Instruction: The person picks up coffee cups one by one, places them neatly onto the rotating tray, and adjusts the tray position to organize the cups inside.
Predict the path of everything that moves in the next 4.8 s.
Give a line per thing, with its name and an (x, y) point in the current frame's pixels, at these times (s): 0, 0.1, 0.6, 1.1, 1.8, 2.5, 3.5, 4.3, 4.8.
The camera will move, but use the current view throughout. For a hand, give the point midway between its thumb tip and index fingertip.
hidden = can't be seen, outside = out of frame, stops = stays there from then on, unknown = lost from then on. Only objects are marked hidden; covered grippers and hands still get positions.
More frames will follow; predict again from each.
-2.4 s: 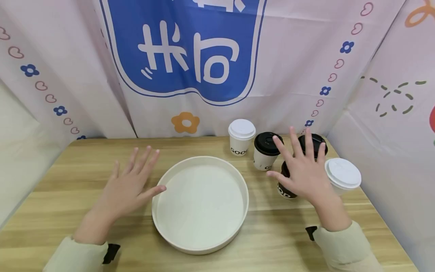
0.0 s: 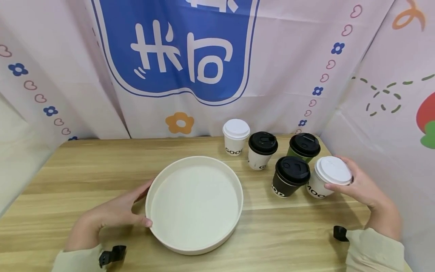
white coffee cup with white lid: (328, 178) (329, 177) (329, 178) (334, 180) (333, 187) (312, 191) (267, 191) (222, 198) (206, 208)
right hand: (324, 170) (324, 170) (325, 171) (330, 173) (328, 182) (306, 188) (258, 189) (214, 198) (197, 208)

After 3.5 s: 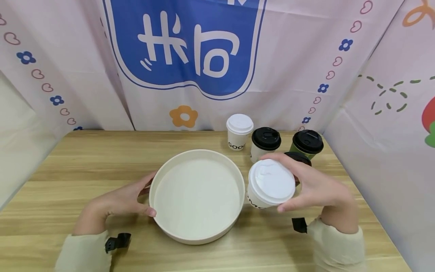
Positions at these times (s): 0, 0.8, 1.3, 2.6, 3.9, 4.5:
white coffee cup with white lid: (270, 185) (226, 191) (209, 200) (193, 212) stops
right hand: (261, 183) (218, 190) (201, 199) (185, 214) (214, 184) (287, 156)

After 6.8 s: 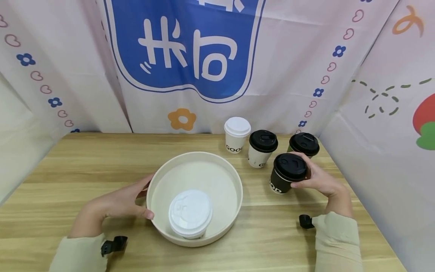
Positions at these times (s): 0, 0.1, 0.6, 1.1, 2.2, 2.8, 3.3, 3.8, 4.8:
white coffee cup with white lid: (190, 214) (190, 214) (190, 214) (190, 214) (180, 212) (176, 212) (176, 212) (176, 212) (171, 210)
black coffee cup with black lid: (288, 173) (288, 173) (289, 172) (286, 172) (280, 176) stops
left hand: (153, 191) (153, 191) (153, 192) (153, 191) (155, 183) (155, 181) (145, 194) (152, 203) (152, 200)
right hand: (283, 169) (283, 168) (284, 167) (282, 168) (275, 172) stops

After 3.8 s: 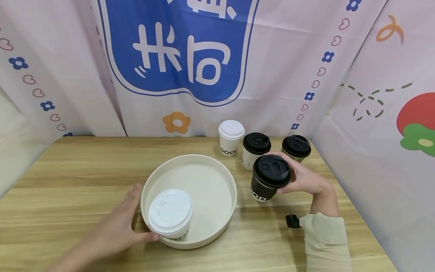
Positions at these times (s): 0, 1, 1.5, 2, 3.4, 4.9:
white coffee cup with white lid: (171, 214) (166, 212) (164, 211) stops
black coffee cup with black lid: (270, 178) (270, 177) (271, 176) (270, 174) (235, 179) (209, 207)
right hand: (265, 173) (265, 173) (266, 172) (265, 170) (229, 175) (204, 205)

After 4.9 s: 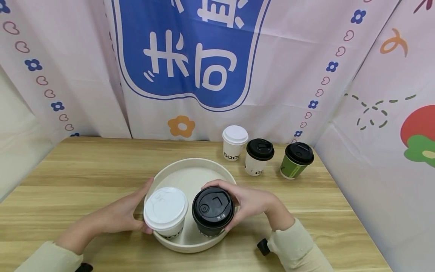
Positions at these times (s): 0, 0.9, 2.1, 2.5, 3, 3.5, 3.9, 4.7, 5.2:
right hand: (208, 208) (204, 213) (246, 183) (275, 164) (301, 154) (309, 148) (303, 151) (293, 153) (292, 155)

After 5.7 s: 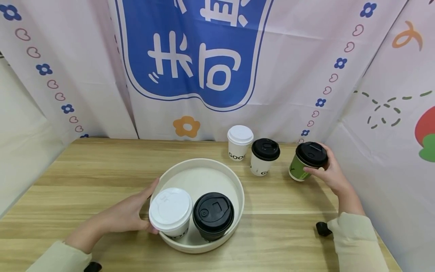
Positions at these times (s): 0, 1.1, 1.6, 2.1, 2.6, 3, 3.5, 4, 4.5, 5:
white coffee cup with white lid: (171, 213) (171, 213) (171, 213) (169, 209) (168, 209) (168, 208) (168, 207) (165, 204) (163, 199) (163, 192)
black coffee cup with black lid: (213, 216) (213, 216) (213, 216) (209, 217) (207, 217) (208, 217) (207, 217) (201, 218) (195, 219) (188, 218)
green coffee cup with black lid: (308, 161) (297, 173) (291, 175) (289, 176) stops
right hand: (303, 155) (293, 167) (287, 170) (284, 170) stops

